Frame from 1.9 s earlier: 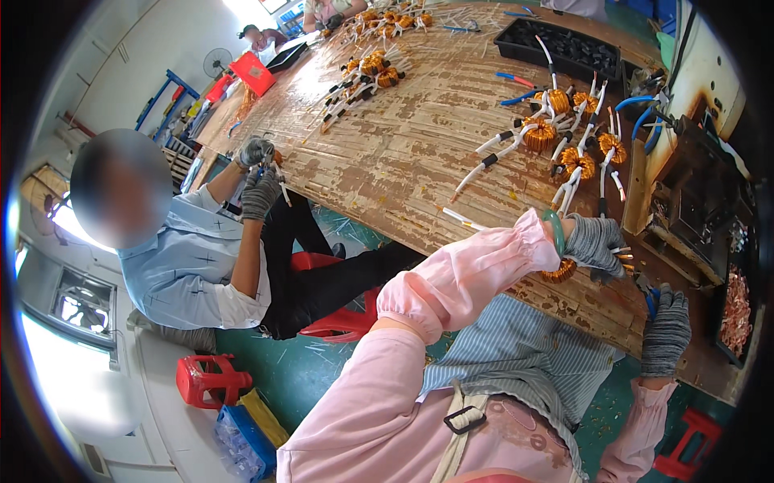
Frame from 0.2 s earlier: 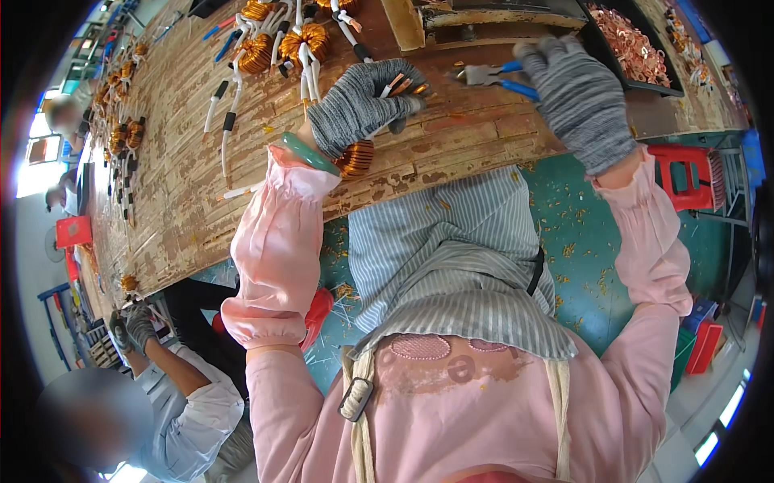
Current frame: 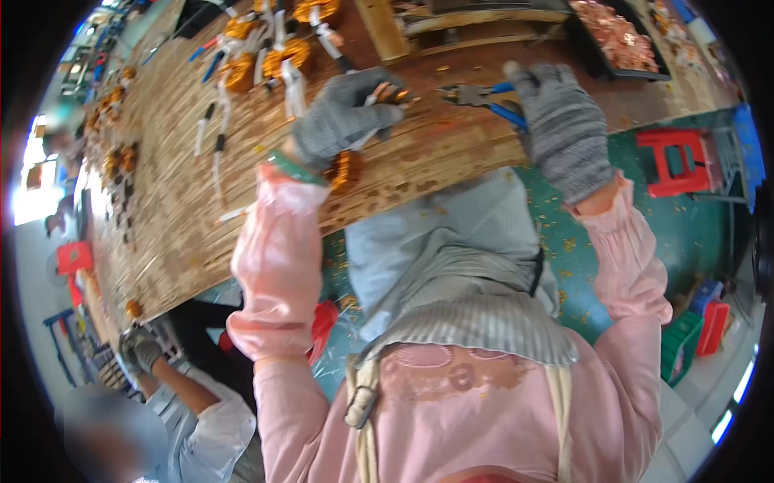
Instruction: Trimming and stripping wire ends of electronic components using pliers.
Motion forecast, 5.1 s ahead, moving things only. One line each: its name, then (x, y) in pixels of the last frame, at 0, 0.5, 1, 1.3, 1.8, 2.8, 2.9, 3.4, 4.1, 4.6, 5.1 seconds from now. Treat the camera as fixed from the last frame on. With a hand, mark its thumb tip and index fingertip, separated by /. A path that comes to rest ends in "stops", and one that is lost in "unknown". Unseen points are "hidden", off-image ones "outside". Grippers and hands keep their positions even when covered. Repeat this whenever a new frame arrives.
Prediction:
blue-handled cutting pliers: (487, 97) (470, 103) (460, 102) (457, 103) (443, 109) (480, 117) (485, 115) (468, 111) (465, 111) (480, 97) (460, 105)
copper toroidal coil with white leads: (341, 169) (344, 166) (349, 162) (350, 163) (323, 161) (334, 169) (333, 169) (337, 166) (338, 165) (332, 163) (333, 160)
left hand: (407, 109)/(409, 95) (403, 105)/(406, 95) (406, 104)/(407, 93) (405, 104)/(399, 92) (403, 117)/(386, 106) (407, 137)/(412, 120) (408, 139)/(414, 122) (413, 130)/(415, 116) (416, 125)/(417, 111) (406, 128)/(404, 102) (401, 125)/(402, 101)
right hand: (526, 116)/(517, 64) (505, 119)/(499, 65) (500, 113)/(492, 63) (487, 130)/(487, 71) (472, 131)/(474, 78) (474, 137)/(486, 109) (482, 131)/(495, 97) (484, 129)/(496, 67) (482, 130)/(486, 85) (480, 109)/(500, 79) (471, 121)/(482, 80)

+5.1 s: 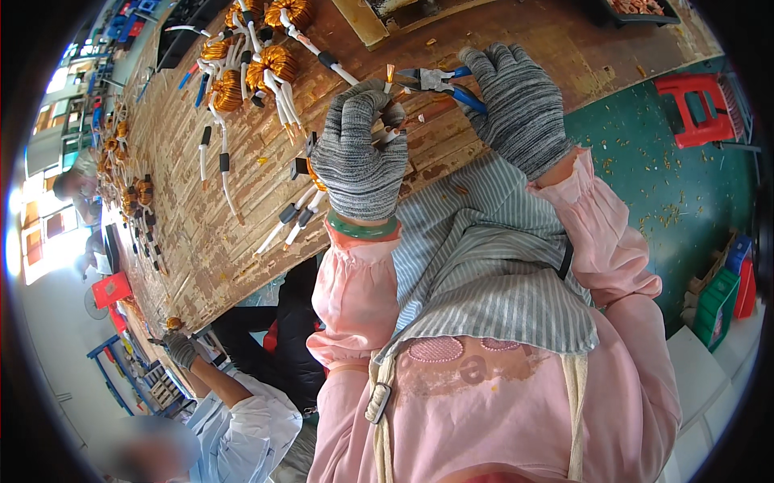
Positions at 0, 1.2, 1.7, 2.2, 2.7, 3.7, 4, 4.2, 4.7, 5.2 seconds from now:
blue-handled cutting pliers: (451, 82) (449, 88) (450, 89) (451, 81) (568, 7) (497, 17) (542, 49) (364, 12) (114, 265) (673, 88)
copper toroidal coil with white leads: (325, 171) (324, 170) (329, 176) (327, 169) (318, 166) (349, 155) (349, 156) (357, 150) (339, 153) (337, 156)
left hand: (390, 119)/(382, 95) (387, 117)/(386, 93) (398, 112)/(393, 95) (397, 111)/(395, 89) (385, 112)/(385, 84) (421, 104)/(420, 69) (417, 98)/(410, 68) (428, 101)/(428, 75) (396, 101)/(385, 96) (413, 98)/(414, 71)
right hand: (468, 97)/(469, 51) (465, 100)/(470, 68) (466, 102)/(466, 54) (469, 94)/(473, 55) (526, 29)/(515, 33) (473, 40)/(480, 29) (524, 56)/(534, 60) (355, 40)/(377, 17) (124, 252)/(116, 191) (671, 96)/(673, 85)

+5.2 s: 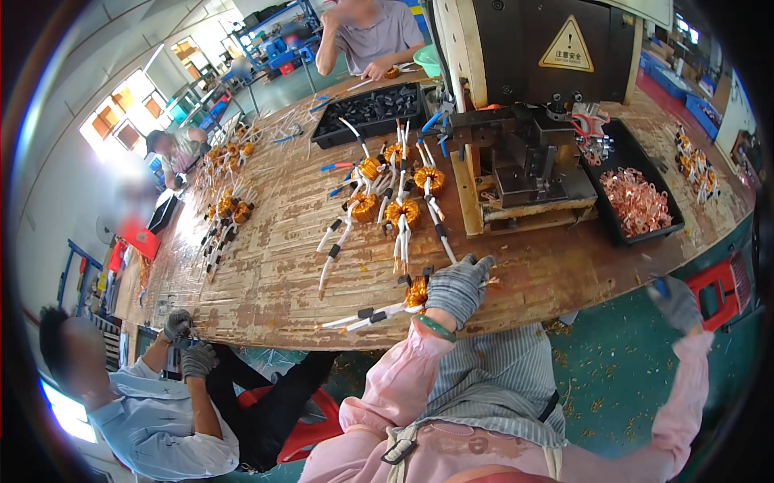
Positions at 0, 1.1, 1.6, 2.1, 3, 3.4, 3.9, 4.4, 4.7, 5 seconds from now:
blue-handled cutting pliers: (660, 285) (592, 270) (591, 247) (578, 253) (343, 210) (575, 266) (608, 303) (611, 244) (605, 249) (552, 270)
copper toroidal coil with white leads: (420, 292) (418, 282) (427, 299) (437, 299) (436, 299) (442, 302) (441, 305) (423, 300) stops
left hand: (481, 277)/(488, 260) (471, 279)/(464, 268) (483, 283)/(474, 273) (492, 285)/(488, 268) (488, 279)/(484, 274) (495, 299)/(495, 283) (488, 297)/(488, 284) (474, 274)/(476, 260) (478, 276)/(479, 265) (467, 271)/(477, 262)
right hand: (656, 292)/(661, 283) (581, 272)/(575, 276) (576, 250)/(571, 250) (561, 254)/(565, 242) (356, 240)/(376, 220) (559, 284)/(563, 272) (588, 315)/(591, 304) (593, 250)/(592, 245) (589, 252)/(587, 253) (536, 286)/(532, 273)

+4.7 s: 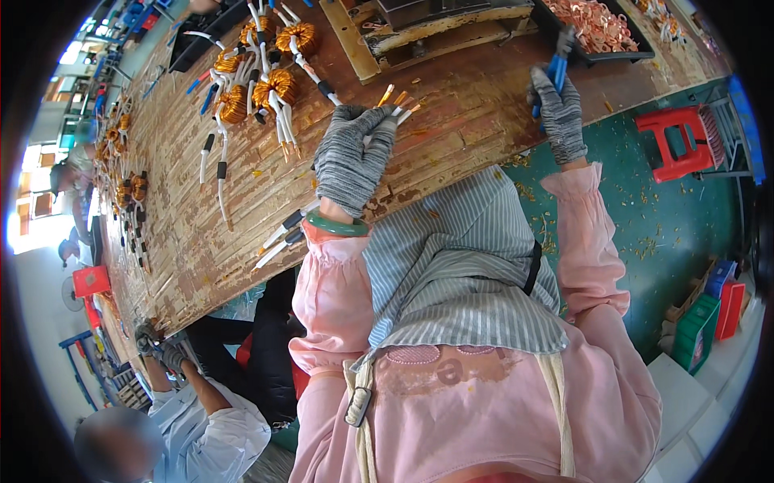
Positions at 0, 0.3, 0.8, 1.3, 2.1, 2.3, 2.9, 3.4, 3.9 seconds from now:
blue-handled cutting pliers: (558, 68) (490, 96) (420, 99) (432, 121) (422, 111) (431, 121) (420, 90) (398, 103) (399, 95)
copper toroidal coil with white leads: (337, 193) (335, 187) (338, 181) (338, 184) (342, 179) (344, 176) (339, 187) (326, 200) (318, 202)
left hand: (388, 128)/(386, 114) (373, 127)/(382, 110) (370, 120)/(365, 108) (380, 119)/(373, 115) (382, 122)/(371, 112) (388, 119)/(377, 110) (376, 123)/(373, 113) (339, 137)/(351, 120) (337, 136)/(354, 123)
right hand: (536, 72)/(533, 74) (474, 121)/(463, 106) (405, 120)/(400, 136) (453, 142)/(463, 114) (437, 131)/(452, 97) (431, 146)/(449, 138) (449, 102)/(443, 66) (405, 110)/(397, 80) (412, 104)/(403, 56)

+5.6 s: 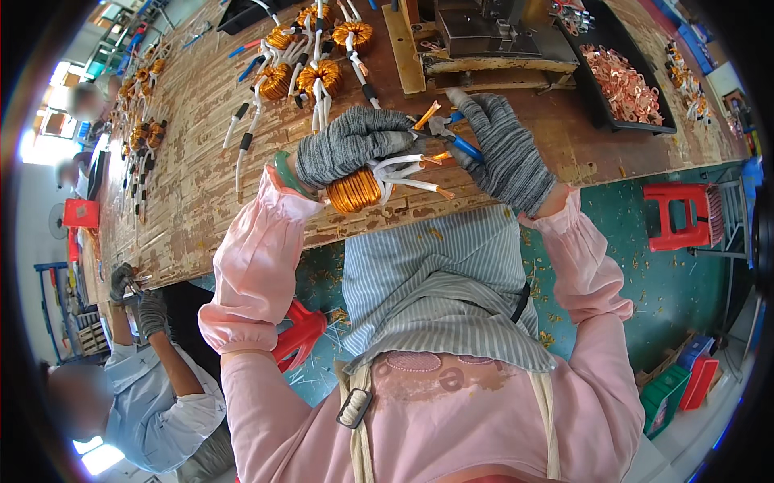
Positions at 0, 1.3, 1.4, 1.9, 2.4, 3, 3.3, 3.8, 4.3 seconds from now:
blue-handled cutting pliers: (451, 130) (477, 128) (513, 118) (518, 132) (527, 135) (475, 122) (438, 133) (437, 125) (429, 139)
copper toroidal coil with white leads: (354, 188) (361, 183) (359, 181) (367, 180) (377, 169) (338, 180) (341, 183) (349, 179) (343, 183)
left hand: (388, 154)/(413, 135) (436, 142)/(428, 137) (432, 143)/(426, 136) (422, 135)/(429, 113) (448, 157)/(450, 121) (351, 126)/(371, 113) (379, 128)/(386, 115) (385, 130)/(392, 119) (385, 130)/(390, 124)
right hand: (455, 148)/(456, 90) (473, 145)/(471, 124) (489, 135)/(486, 119) (503, 144)/(509, 129) (511, 144)/(514, 123) (476, 135)/(479, 106) (445, 147)/(454, 106) (441, 147)/(455, 92) (426, 167)/(425, 150)

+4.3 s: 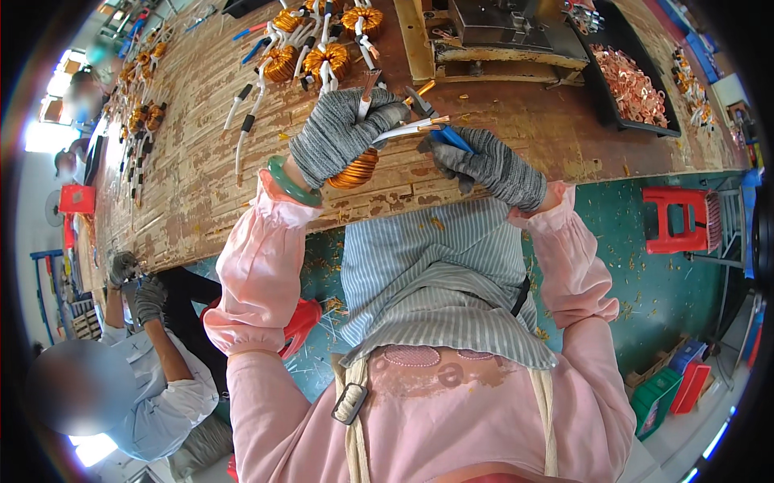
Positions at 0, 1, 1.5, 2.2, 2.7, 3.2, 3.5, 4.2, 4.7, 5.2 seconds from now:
blue-handled cutting pliers: (440, 127) (455, 139) (452, 127) (453, 135) (551, 127) (565, 139) (541, 150) (499, 170) (548, 100) (572, 148)
copper toroidal coil with white leads: (351, 167) (356, 173) (348, 182) (358, 171) (354, 174) (364, 166) (327, 152) (315, 158) (361, 152) (347, 146)
left hand: (397, 114)/(401, 109) (426, 141)/(422, 132) (408, 154)/(411, 136) (437, 131)/(420, 125) (430, 134)/(427, 116) (432, 169)/(433, 134) (424, 116)/(412, 95) (209, 117)/(232, 133) (363, 141)/(345, 112) (436, 126)/(442, 116)
right hand: (436, 154)/(434, 138) (448, 155)/(455, 123) (458, 129)/(452, 77) (445, 158)/(453, 125) (545, 136)/(526, 126) (548, 146)/(529, 138) (533, 152)/(510, 151) (499, 188)/(474, 193) (537, 111)/(529, 120) (556, 149)/(552, 146)

